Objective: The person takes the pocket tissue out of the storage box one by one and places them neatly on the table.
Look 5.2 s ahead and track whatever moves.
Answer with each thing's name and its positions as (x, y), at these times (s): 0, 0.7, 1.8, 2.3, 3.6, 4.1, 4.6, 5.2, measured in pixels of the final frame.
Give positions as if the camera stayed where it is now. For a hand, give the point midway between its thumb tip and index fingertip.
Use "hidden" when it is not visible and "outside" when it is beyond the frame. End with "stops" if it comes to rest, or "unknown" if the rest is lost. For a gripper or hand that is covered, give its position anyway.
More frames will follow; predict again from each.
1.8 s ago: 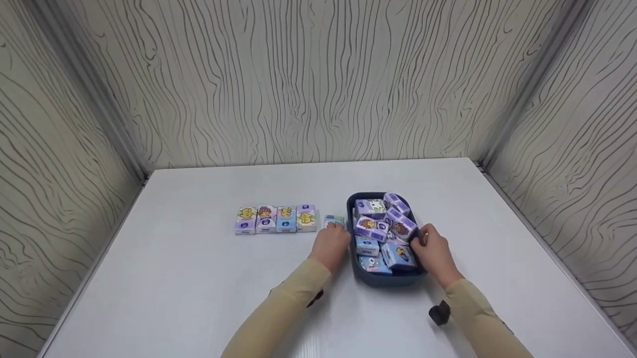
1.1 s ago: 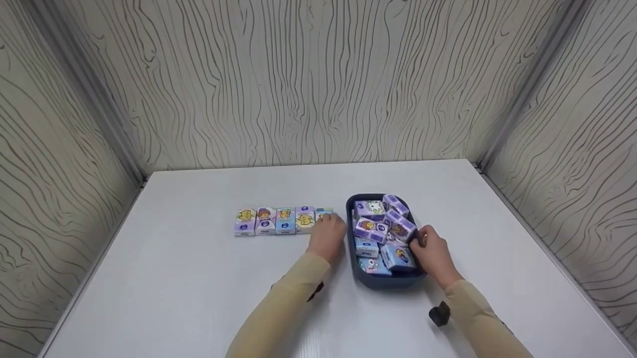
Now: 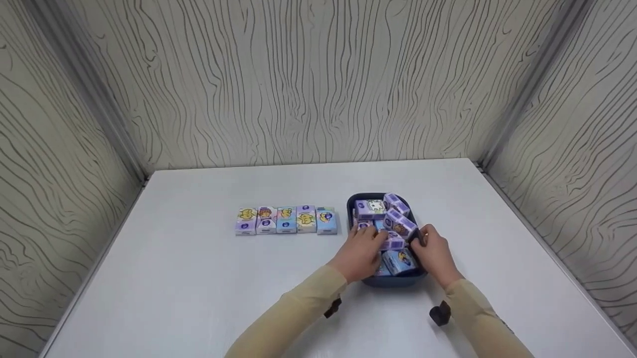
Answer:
purple tissue pack with orange cartoon: (389, 240) (387, 244) (296, 250) (250, 253) (242, 247) stops
left hand: (391, 252) (388, 255) (301, 264) (259, 269) (284, 261) (364, 260) (382, 261) (383, 265)

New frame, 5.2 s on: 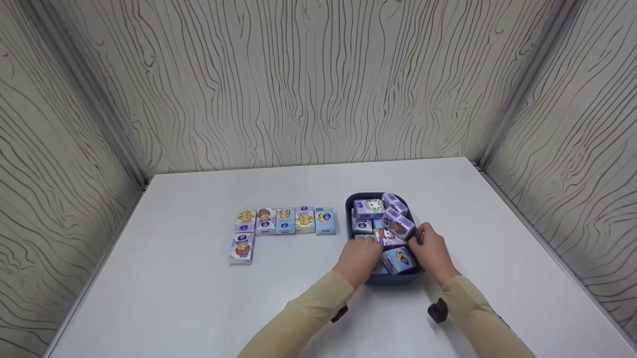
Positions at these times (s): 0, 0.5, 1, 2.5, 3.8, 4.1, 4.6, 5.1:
blue tissue pack with white cat cartoon: (365, 241) (367, 239) (371, 236) (264, 244) stops
blue tissue pack with yellow moon cartoon: (398, 260) (398, 260) (398, 260) (398, 260) (398, 260) (402, 260) (396, 255) (388, 251)
left hand: (381, 263) (382, 262) (384, 254) (281, 271) (384, 260) (403, 267) (404, 273) (391, 261)

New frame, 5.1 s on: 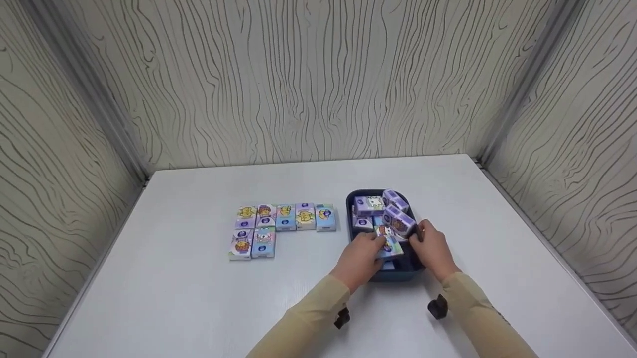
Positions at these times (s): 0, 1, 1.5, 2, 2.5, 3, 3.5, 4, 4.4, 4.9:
blue tissue pack with yellow moon cartoon: (388, 248) (295, 246) (290, 240) (287, 236) (286, 241) stops
purple tissue pack with yellow cartoon: (399, 221) (399, 221) (399, 221) (399, 221) (399, 221) (399, 221) (403, 217) (392, 222) (386, 223) (383, 223)
left hand: (391, 258) (313, 262) (310, 263) (306, 257) (324, 248) (395, 239) (416, 236) (404, 247) (404, 245) (399, 245)

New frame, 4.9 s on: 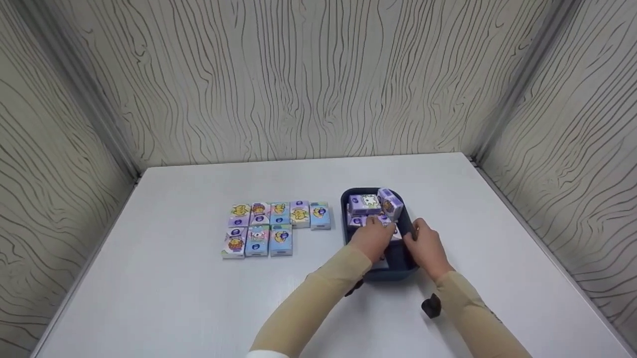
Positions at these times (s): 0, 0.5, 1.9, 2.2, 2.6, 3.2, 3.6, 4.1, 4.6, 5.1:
purple tissue pack with yellow cartoon: (377, 222) (377, 222) (317, 239) (305, 237) (300, 235) stops
left hand: (393, 243) (393, 250) (336, 261) (329, 262) (320, 256) (324, 251) (359, 252) (383, 270) (386, 267) (387, 262)

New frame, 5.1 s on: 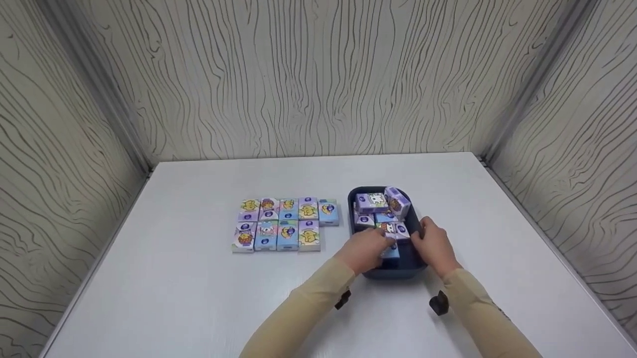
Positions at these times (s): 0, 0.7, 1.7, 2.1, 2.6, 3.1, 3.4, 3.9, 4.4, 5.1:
blue tissue pack with white cat cartoon: (388, 251) (346, 214) (337, 235) (332, 233) stops
left hand: (395, 259) (357, 220) (352, 258) (352, 253) (346, 248) (361, 223) (389, 215) (410, 217) (411, 223) (404, 224)

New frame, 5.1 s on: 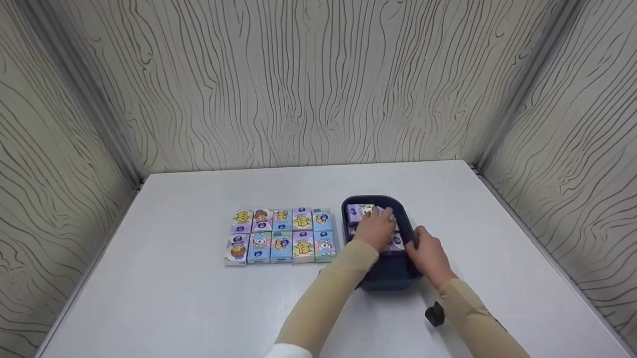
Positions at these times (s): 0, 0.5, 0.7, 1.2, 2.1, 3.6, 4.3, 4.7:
purple tissue pack with brown cartoon: (388, 218) (390, 241) (390, 250) (389, 247) (358, 244) (239, 283) (238, 277) hidden
purple tissue pack with bear and cat cartoon: (394, 243) (396, 252) (393, 268) stops
left hand: (399, 233) (399, 248) (397, 259) (397, 260) (368, 256) (251, 295) (248, 290) (256, 277)

